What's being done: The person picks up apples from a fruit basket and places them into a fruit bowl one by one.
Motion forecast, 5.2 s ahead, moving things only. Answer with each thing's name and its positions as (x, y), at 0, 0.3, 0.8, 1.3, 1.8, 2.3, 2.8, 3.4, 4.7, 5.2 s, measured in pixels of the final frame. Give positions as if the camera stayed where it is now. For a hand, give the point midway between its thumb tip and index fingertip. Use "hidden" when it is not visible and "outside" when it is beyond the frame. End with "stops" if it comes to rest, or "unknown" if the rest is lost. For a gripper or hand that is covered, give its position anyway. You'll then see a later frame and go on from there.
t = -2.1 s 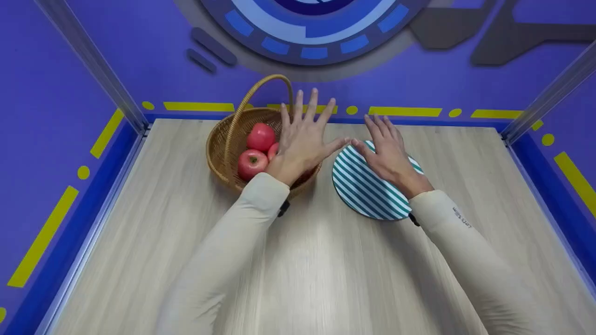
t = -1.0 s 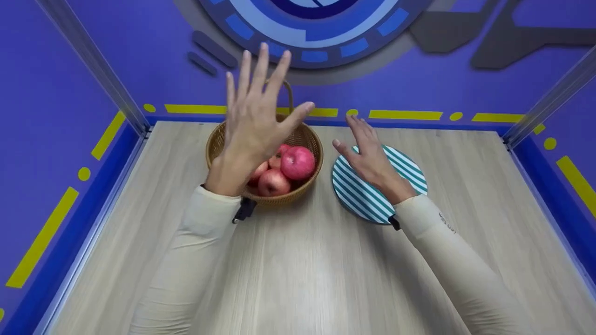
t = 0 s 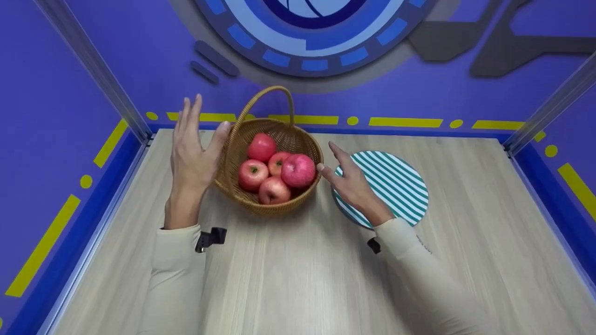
wicker basket with handle: (267, 166) (267, 166) (267, 166) (266, 165) (266, 165) (267, 166) (273, 167) (280, 165) stops
left hand: (219, 113) (213, 125) (213, 145) (219, 162) (219, 166) (220, 168) (226, 169) stops

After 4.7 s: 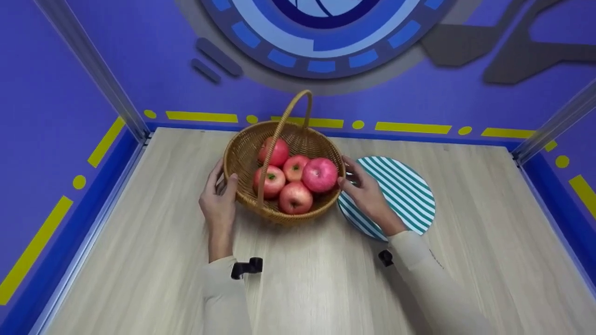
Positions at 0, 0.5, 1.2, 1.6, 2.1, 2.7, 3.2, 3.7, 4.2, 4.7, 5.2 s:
large pinkish-red apple: (319, 175) (319, 175) (319, 175) (314, 174) (313, 175) (317, 164) (328, 160) (351, 157) (376, 152) (387, 147) (384, 150)
right hand: (341, 170) (342, 164) (323, 169) (319, 174) (318, 174) (325, 163) (338, 161) (361, 159) (383, 154) (392, 149) (390, 151)

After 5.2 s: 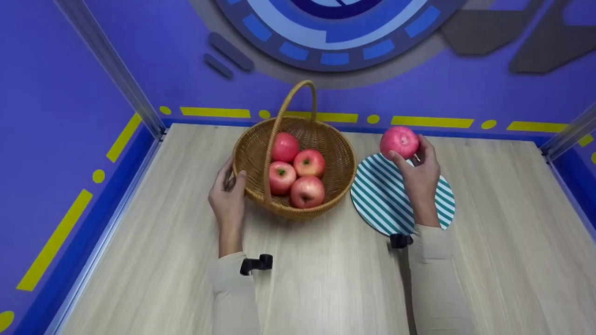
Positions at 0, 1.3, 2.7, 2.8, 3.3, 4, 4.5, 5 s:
large pinkish-red apple: (399, 144) (401, 157) (402, 161) stops
right hand: (407, 146) (410, 159) (410, 163) (410, 163) (415, 158) (412, 146) (398, 143) (376, 148)

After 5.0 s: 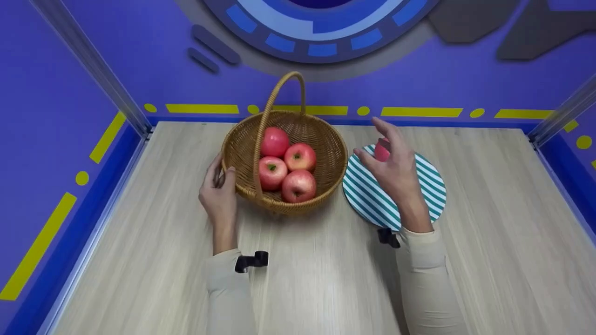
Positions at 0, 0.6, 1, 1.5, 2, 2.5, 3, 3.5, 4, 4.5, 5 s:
right hand: (366, 139) (339, 153) (326, 160) (311, 169) (305, 173) (301, 177) (300, 186) (304, 186) (307, 185) (304, 189) (304, 191)

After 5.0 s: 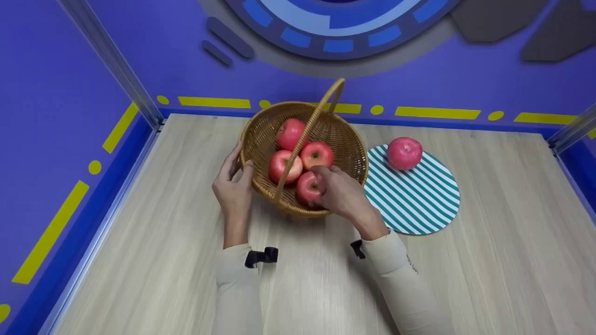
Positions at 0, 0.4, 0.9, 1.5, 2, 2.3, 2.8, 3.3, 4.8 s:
red apple with pale streaks: (312, 188) (311, 185) (311, 171) (337, 151) (365, 140) (380, 140) (390, 145) (385, 153) (375, 168)
right hand: (314, 189) (313, 185) (314, 172) (342, 151) (370, 141) (386, 140) (394, 145) (391, 154) (379, 169)

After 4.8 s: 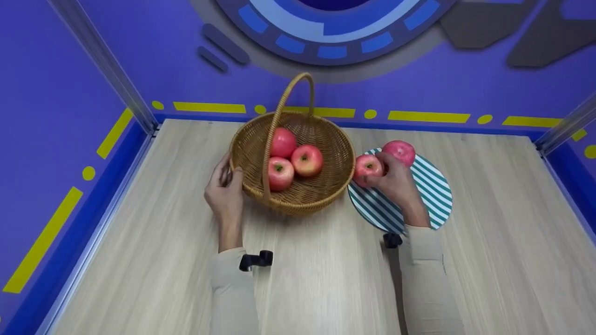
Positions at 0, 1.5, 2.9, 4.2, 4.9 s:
right hand: (372, 172) (378, 175) (359, 163) (311, 155) (307, 159)

